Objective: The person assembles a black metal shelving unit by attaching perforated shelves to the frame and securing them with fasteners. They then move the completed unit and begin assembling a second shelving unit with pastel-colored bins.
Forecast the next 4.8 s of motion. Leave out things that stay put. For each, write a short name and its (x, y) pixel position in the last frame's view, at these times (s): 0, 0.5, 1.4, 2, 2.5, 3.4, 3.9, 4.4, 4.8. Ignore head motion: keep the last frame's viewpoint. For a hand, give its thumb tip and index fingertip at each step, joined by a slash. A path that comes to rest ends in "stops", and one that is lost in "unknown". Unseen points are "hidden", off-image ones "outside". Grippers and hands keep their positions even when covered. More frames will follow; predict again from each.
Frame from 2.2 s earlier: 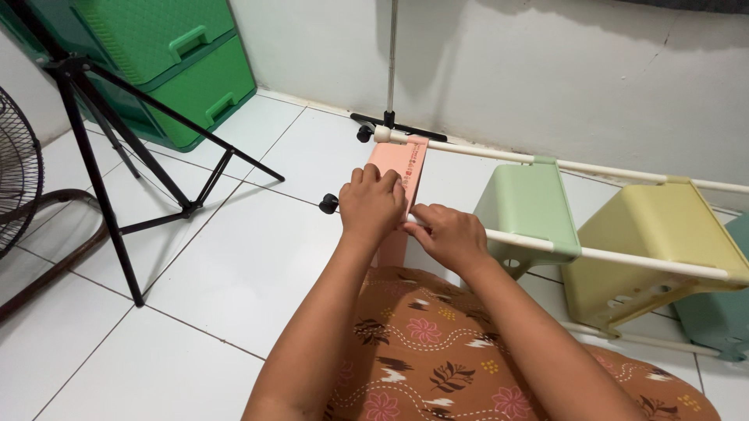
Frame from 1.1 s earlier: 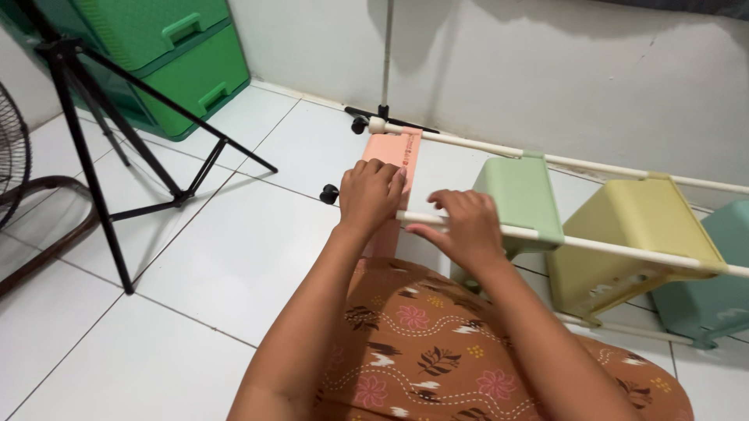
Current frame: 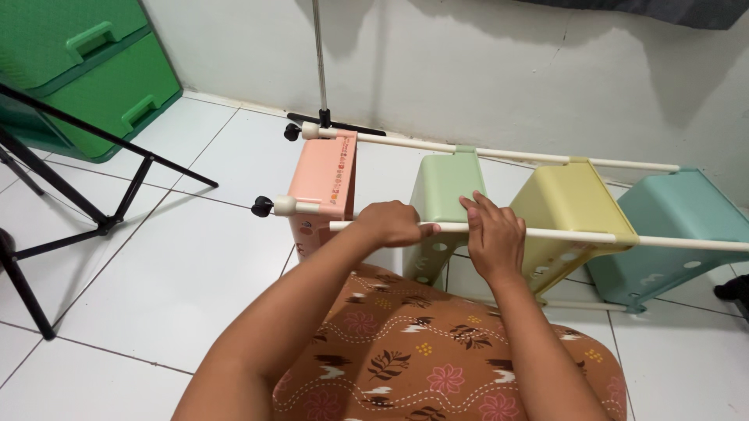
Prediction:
short white plastic tube: (400, 227) (400, 227) (365, 200) (157, 182) (147, 274) (140, 274) stops
short white plastic tube: (406, 143) (406, 143) (406, 143) (406, 143) (406, 143) (406, 143) (396, 156) (401, 160) (404, 160)
wheeled rack with pastel bins: (497, 218) (499, 217) (494, 217) (469, 219) (425, 210) (477, 206) (483, 224) stops
left hand: (438, 227)/(405, 240) (430, 232)/(423, 222) (394, 185)/(379, 194) (187, 206)/(152, 180) (181, 294)/(163, 277) (245, 183)/(244, 170) (339, 147)/(336, 149) (344, 144)/(339, 165) (337, 159)/(338, 165)
right hand: (471, 210)/(462, 200) (471, 208)/(462, 200) (465, 204)/(459, 201) (312, 179)/(315, 161) (308, 181)/(317, 164) (325, 178)/(344, 154) (363, 167)/(367, 142) (352, 160)/(353, 155) (354, 161)/(345, 150)

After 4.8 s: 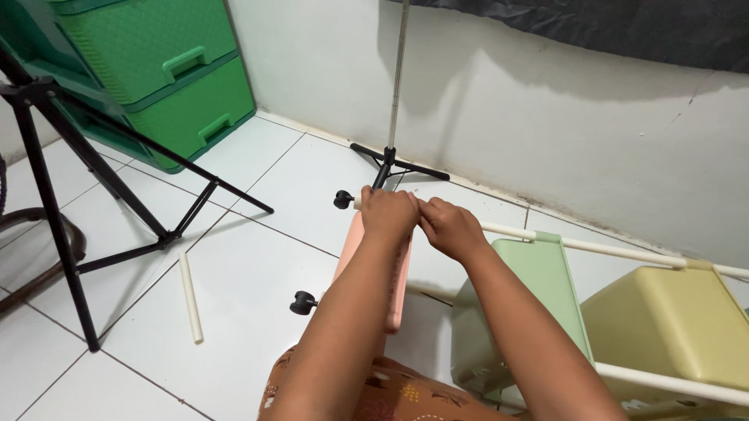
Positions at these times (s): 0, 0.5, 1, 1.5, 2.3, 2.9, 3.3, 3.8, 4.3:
left hand: (401, 209)/(400, 215) (398, 212)/(399, 215) (406, 196)/(399, 216) (403, 200)/(398, 216) (409, 188)/(401, 201) (400, 189)/(397, 199) (402, 183)/(395, 199) (400, 182)/(394, 198) (404, 174)/(399, 192)
right hand: (420, 217)/(412, 203) (418, 216)/(414, 205) (417, 221)/(423, 212) (415, 216)/(430, 214) (420, 214)/(421, 214) (411, 210)/(423, 207) (409, 212)/(420, 204) (413, 212)/(412, 197) (415, 209)/(411, 198)

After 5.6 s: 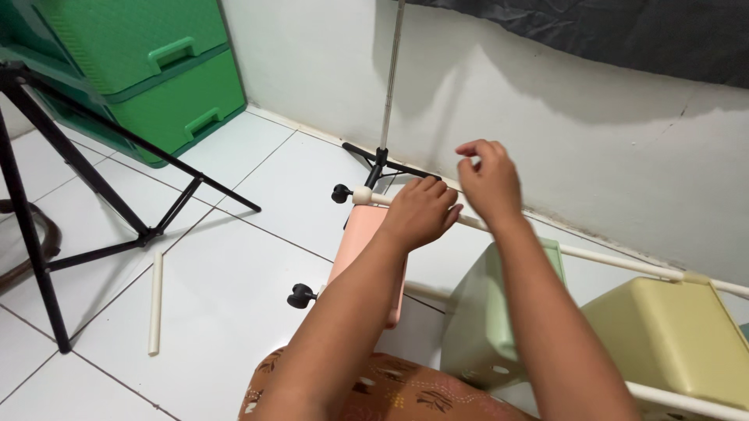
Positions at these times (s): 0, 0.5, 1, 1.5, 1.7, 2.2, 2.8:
left hand: (458, 208)/(446, 204) (454, 218)/(462, 208) (477, 225)/(463, 216) (488, 228)/(455, 229) (478, 230)/(463, 222) (501, 231)/(480, 230) (497, 235)/(491, 226)
right hand: (467, 160)/(461, 153) (526, 229)/(531, 227) (536, 227)/(542, 234) (537, 229)/(543, 236) stops

